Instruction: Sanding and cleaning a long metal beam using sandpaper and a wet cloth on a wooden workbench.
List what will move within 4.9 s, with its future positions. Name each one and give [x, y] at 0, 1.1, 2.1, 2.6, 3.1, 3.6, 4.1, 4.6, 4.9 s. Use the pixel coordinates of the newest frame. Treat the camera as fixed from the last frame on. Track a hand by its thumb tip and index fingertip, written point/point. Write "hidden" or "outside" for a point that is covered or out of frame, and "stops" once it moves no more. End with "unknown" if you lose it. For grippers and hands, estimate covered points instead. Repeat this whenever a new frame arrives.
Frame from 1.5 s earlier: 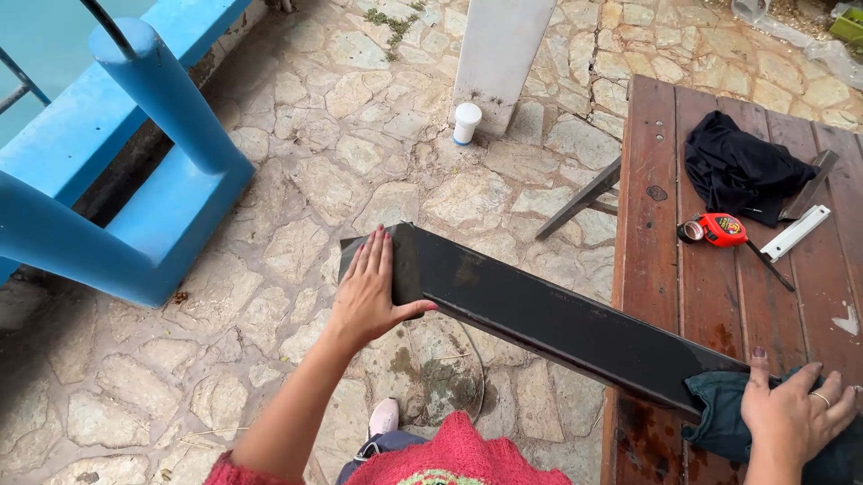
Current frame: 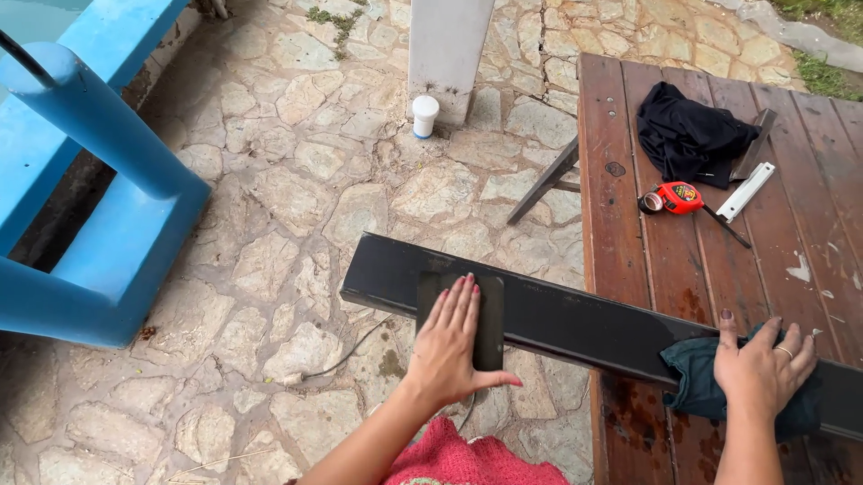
dark sandpaper sheet: [460, 321] [445, 294] [476, 338] [450, 327] [418, 293] [434, 280] [510, 292] [566, 348] [534, 299]
left hand: [513, 382]/[469, 287] [513, 347]/[454, 269] [526, 388]/[482, 299] [506, 357]/[459, 283] [486, 326]/[435, 257] [507, 318]/[449, 251] [574, 338]/[517, 261] [617, 409]/[574, 311] [602, 357]/[549, 273]

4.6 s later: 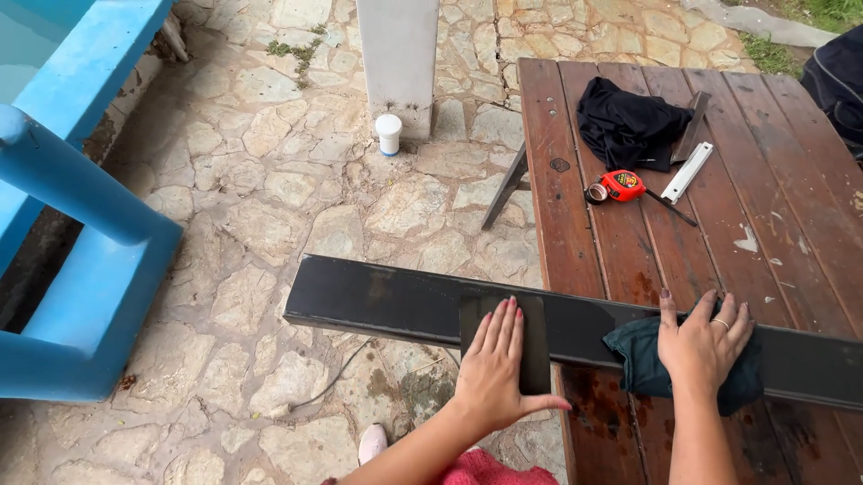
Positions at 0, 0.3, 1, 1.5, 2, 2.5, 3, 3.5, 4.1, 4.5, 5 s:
dark sandpaper sheet: [504, 344] [468, 299] [427, 301] [482, 297] [557, 346] [584, 340] [547, 336] [501, 339] [522, 336] [351, 295] [496, 330]
left hand: [557, 398]/[508, 306] [540, 348]/[477, 272] [503, 350]/[450, 274] [546, 359]/[497, 276] [600, 418]/[571, 315] [622, 402]/[585, 305] [588, 395]/[546, 302] [545, 400]/[509, 305] [572, 406]/[535, 306] [417, 330]/[356, 267] [393, 304]/[373, 253]
right hand: [668, 297]/[715, 293] [667, 294]/[715, 288] [666, 294]/[716, 290] [664, 288]/[713, 290] [664, 294]/[715, 290] [665, 294]/[715, 290] [665, 293]/[716, 290] [666, 295]/[715, 292] [667, 294]/[717, 291] [668, 296]/[717, 292] [633, 298]/[678, 281]

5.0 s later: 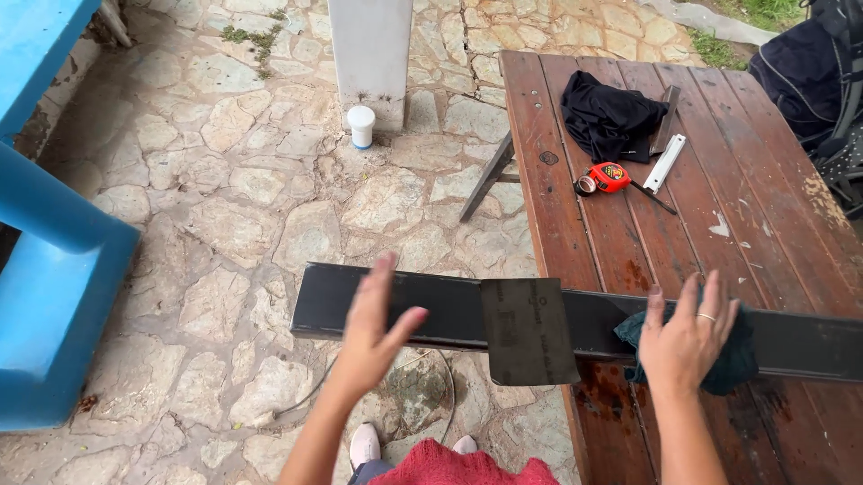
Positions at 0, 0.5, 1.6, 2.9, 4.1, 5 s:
dark sandpaper sheet: [527, 331] [513, 317] [513, 299] [553, 348] [540, 313] [484, 298]
left hand: [421, 310]/[393, 259] [292, 272]/[308, 282] [284, 274]/[293, 253] [307, 282]/[301, 246] [323, 356]/[323, 258] [323, 356]/[323, 256]
right hand: [647, 292]/[685, 274] [477, 324]/[509, 275] [442, 314]/[505, 272] [481, 352]/[544, 305] [475, 302]/[543, 290] [430, 287]/[502, 273]

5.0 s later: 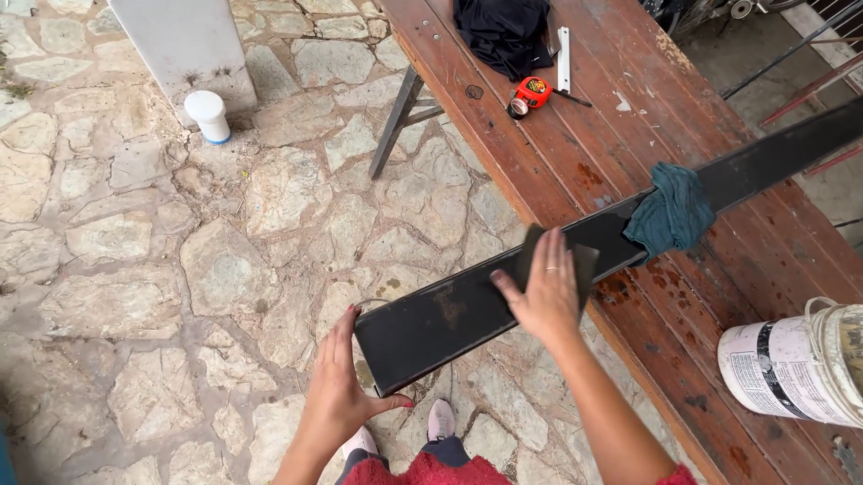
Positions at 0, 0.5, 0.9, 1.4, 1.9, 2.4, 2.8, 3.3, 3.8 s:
dark sandpaper sheet: [554, 273] [444, 365] [481, 341] [460, 362] [461, 358] [468, 328] [460, 350] [442, 350] [422, 334]
left hand: [413, 402]/[354, 308] [406, 411]/[350, 305] [407, 403]/[354, 307] [406, 399]/[354, 307] [404, 397]/[352, 305] [403, 391]/[351, 306] [404, 393]/[353, 304] [405, 394]/[353, 305] [390, 417]/[348, 307]
right hand: [481, 283]/[531, 236] [404, 425]/[428, 323] [423, 394]/[458, 303] [416, 420]/[441, 321] [410, 413]/[438, 315] [405, 390]/[435, 297] [413, 396]/[434, 311] [393, 397]/[412, 310] [371, 415]/[386, 313]

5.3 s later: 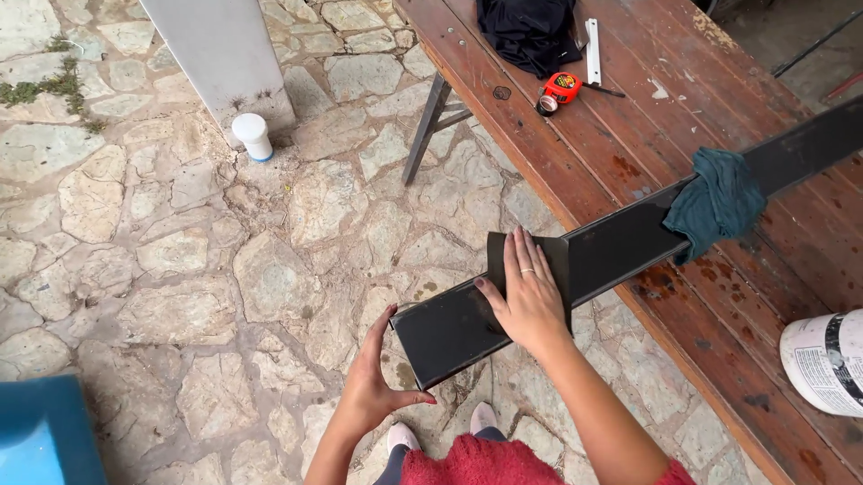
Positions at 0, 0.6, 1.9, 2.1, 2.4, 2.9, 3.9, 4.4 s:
dark sandpaper sheet: [529, 282] [449, 294] [500, 298] [476, 321] [486, 303] [531, 357] [518, 328] [552, 320]
left hand: [435, 401]/[390, 311] [434, 402]/[391, 311] [403, 349]/[389, 313] [398, 349]/[391, 311] [394, 347]/[390, 311] [398, 348]/[394, 311] [393, 346]/[393, 310] [394, 353]/[394, 314]
right hand: [473, 290]/[506, 238] [398, 323]/[431, 250] [439, 305]/[476, 246] [425, 344]/[448, 275] [437, 343]/[450, 274] [496, 418]/[488, 329] [480, 386]/[466, 291] [512, 375]/[514, 310]

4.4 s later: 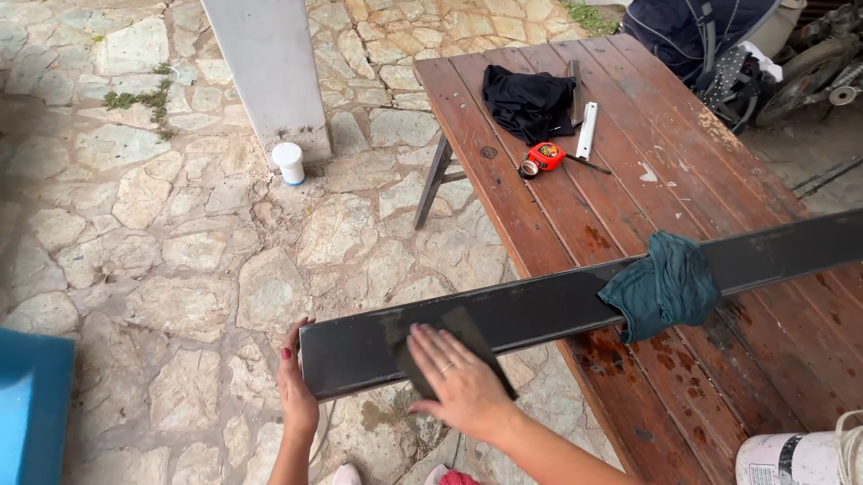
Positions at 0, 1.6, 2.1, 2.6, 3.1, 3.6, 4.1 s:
dark sandpaper sheet: [453, 358] hidden outside outside outside [480, 276] [369, 342]
right hand: [405, 407]/[412, 338] [786, 471]/[788, 479] outside outside outside/[823, 370] [504, 245]/[486, 259] [324, 348]/[358, 298]

